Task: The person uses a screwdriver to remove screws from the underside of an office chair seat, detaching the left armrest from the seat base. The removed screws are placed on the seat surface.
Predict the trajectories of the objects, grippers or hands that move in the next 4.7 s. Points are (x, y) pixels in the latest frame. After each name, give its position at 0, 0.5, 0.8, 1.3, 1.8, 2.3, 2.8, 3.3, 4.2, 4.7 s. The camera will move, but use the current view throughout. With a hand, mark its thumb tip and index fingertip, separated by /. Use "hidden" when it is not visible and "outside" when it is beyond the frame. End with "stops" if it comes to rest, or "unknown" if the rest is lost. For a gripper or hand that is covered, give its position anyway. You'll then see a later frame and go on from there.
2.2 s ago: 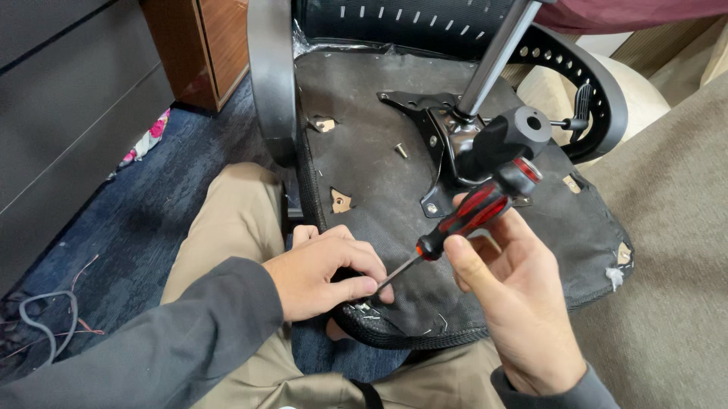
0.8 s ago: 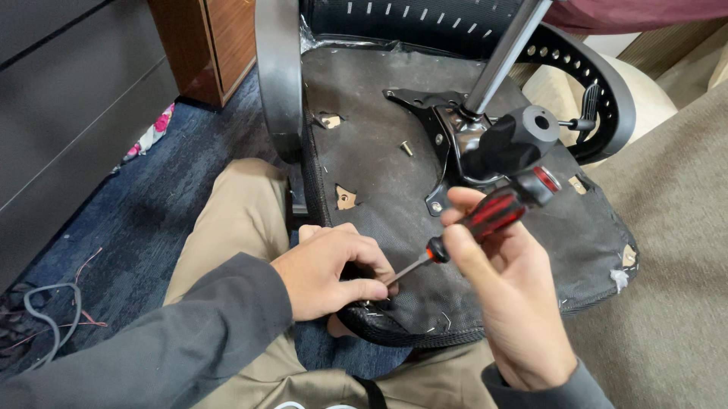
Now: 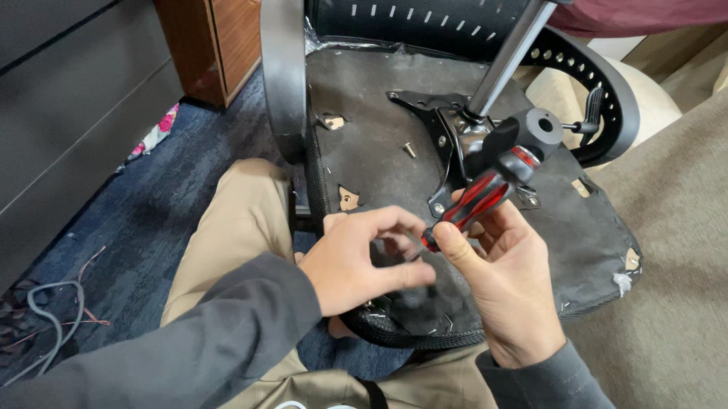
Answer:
left hand: (426, 279)/(418, 239) (437, 260)/(439, 233) (428, 229)/(452, 241) (432, 237)/(446, 238) (433, 237)/(446, 240) (432, 234)/(445, 234) (438, 230)/(446, 242) (427, 246)/(436, 235) (419, 233)/(441, 237) (419, 247)/(431, 243)
right hand: (439, 233)/(454, 198) (455, 223)/(467, 207) (463, 230)/(457, 193) (445, 213)/(448, 195) (455, 215)/(465, 186) (471, 209)/(467, 179) (469, 225)/(474, 191) (457, 220)/(472, 196) (455, 219)/(455, 196) (452, 222)/(467, 205)

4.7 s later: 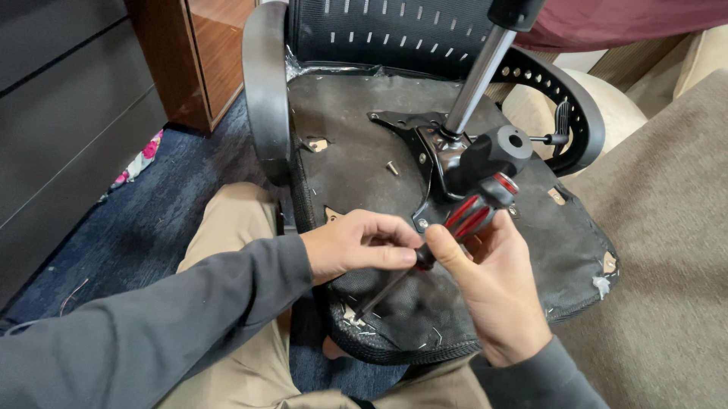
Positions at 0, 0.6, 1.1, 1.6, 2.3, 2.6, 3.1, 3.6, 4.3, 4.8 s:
red and black screwdriver: (453, 232) (461, 238) (453, 237) (464, 242) (458, 242) (501, 237) (487, 282) (478, 282) (483, 246) (472, 245)
black office chair: (428, 181) (428, 181) (428, 181) (428, 181) (428, 181) (428, 181) (428, 181) (428, 181) (408, 165) (416, 169)
left hand: (408, 259)/(420, 254) (416, 260)/(431, 258) (356, 287)/(352, 268) (347, 293)/(355, 268) (348, 288)/(351, 268) (348, 273)/(352, 262) (289, 186)/(256, 161) (299, 208)/(257, 163) (313, 241)/(291, 212) (341, 180)/(342, 211)
right hand: (436, 233)/(450, 216) (452, 251)/(452, 221) (435, 264)/(450, 214) (446, 256)/(460, 202) (423, 250)/(438, 232) (516, 226)/(504, 222) (460, 282)/(487, 294) (453, 273)/(478, 276) (453, 235)/(472, 217) (450, 232)/(466, 226)

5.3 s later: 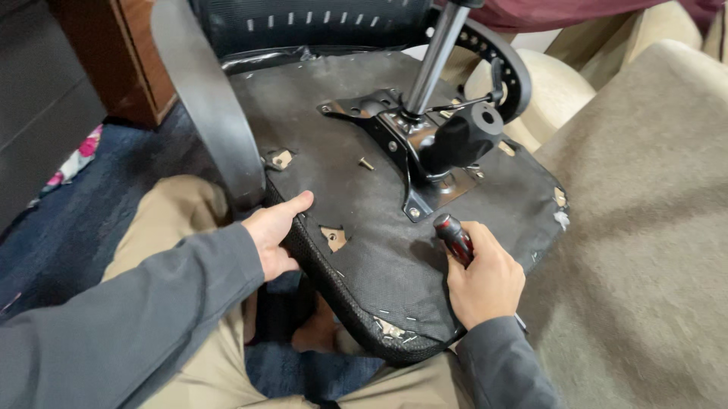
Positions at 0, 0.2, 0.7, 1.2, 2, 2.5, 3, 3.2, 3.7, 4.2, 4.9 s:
red and black screwdriver: (466, 254) (470, 247) (466, 248) (407, 239) (381, 243) (375, 248) (382, 245) stops
black office chair: (392, 168) (386, 166) (378, 160) (384, 169) stops
silver screw: hidden hidden hidden (361, 237) (345, 244) (342, 240) (341, 240) (340, 241) (343, 241) stops
left hand: (311, 195)/(320, 213) (311, 198)/(315, 219) (306, 204)/(284, 227) (303, 238)/(298, 234) (348, 256)/(341, 241) (333, 244)/(342, 236) (336, 248)/(344, 239) (345, 255)/(349, 238) (334, 238)/(344, 200) (345, 251)/(340, 240) (347, 260)/(342, 236)
right hand: (450, 242)/(458, 232) (450, 236)/(460, 222) (445, 238)/(454, 222) (376, 237)/(375, 234) (350, 242)/(354, 249) (343, 246)/(351, 234) (353, 242)/(357, 242) (356, 238)/(359, 239) (354, 244)/(358, 236) (351, 244)/(360, 246) (357, 238)/(360, 241)

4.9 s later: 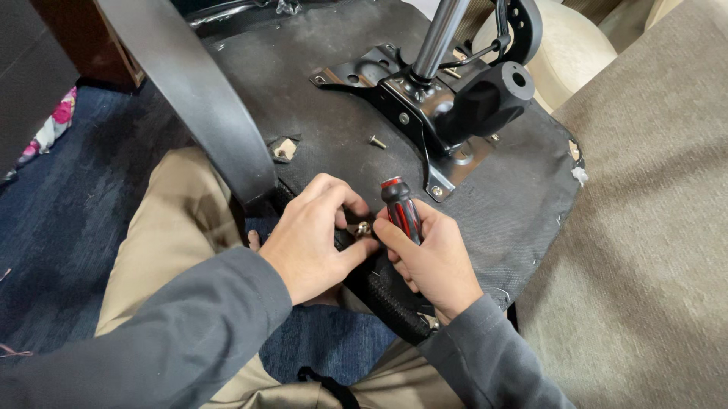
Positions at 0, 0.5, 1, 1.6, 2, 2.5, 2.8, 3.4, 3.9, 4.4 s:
left hand: (367, 246)/(357, 219) (358, 234)/(362, 223) (360, 230)/(370, 218) (364, 237)/(362, 223) (361, 233)/(364, 224) (363, 238)/(369, 211) (360, 228)/(371, 216) (358, 233)/(366, 222) (365, 235)/(371, 219) (369, 237)/(358, 220)

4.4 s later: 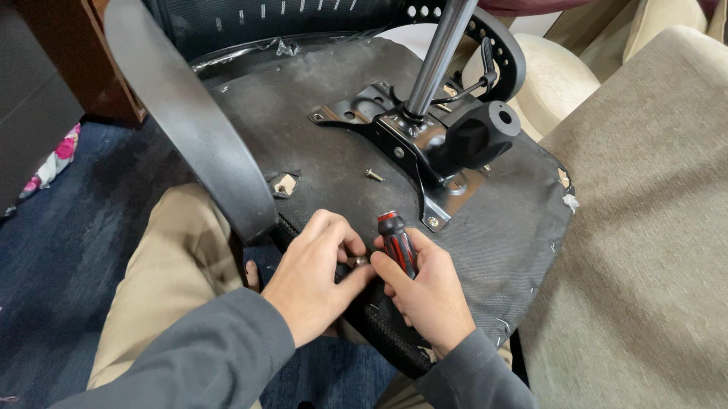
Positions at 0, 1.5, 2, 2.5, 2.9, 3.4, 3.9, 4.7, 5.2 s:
left hand: (367, 270)/(356, 253) (359, 258)/(370, 248) (355, 269)/(364, 247) (363, 264)/(353, 253) (365, 264)/(357, 252) (359, 256)/(374, 246) (363, 265)/(361, 244) (369, 268)/(365, 255) (359, 264)/(374, 252)

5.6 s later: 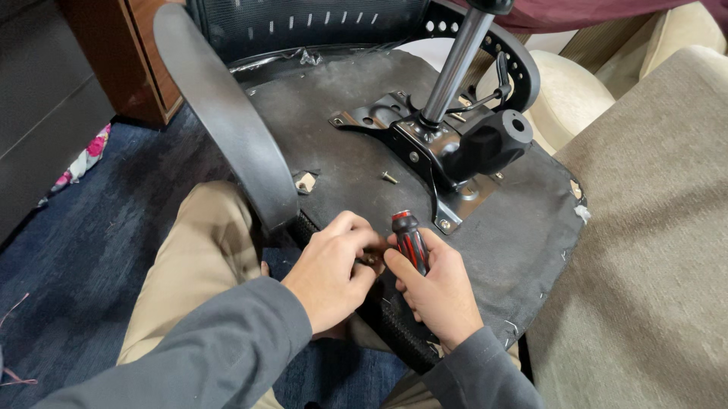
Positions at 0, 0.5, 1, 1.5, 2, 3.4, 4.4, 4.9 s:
left hand: (370, 267)/(380, 252) (377, 268)/(369, 254) (369, 259)/(378, 254) (369, 263)/(377, 254) (375, 265)/(369, 256) (366, 266)/(382, 249) (375, 261)/(367, 258) (374, 259)/(362, 254)

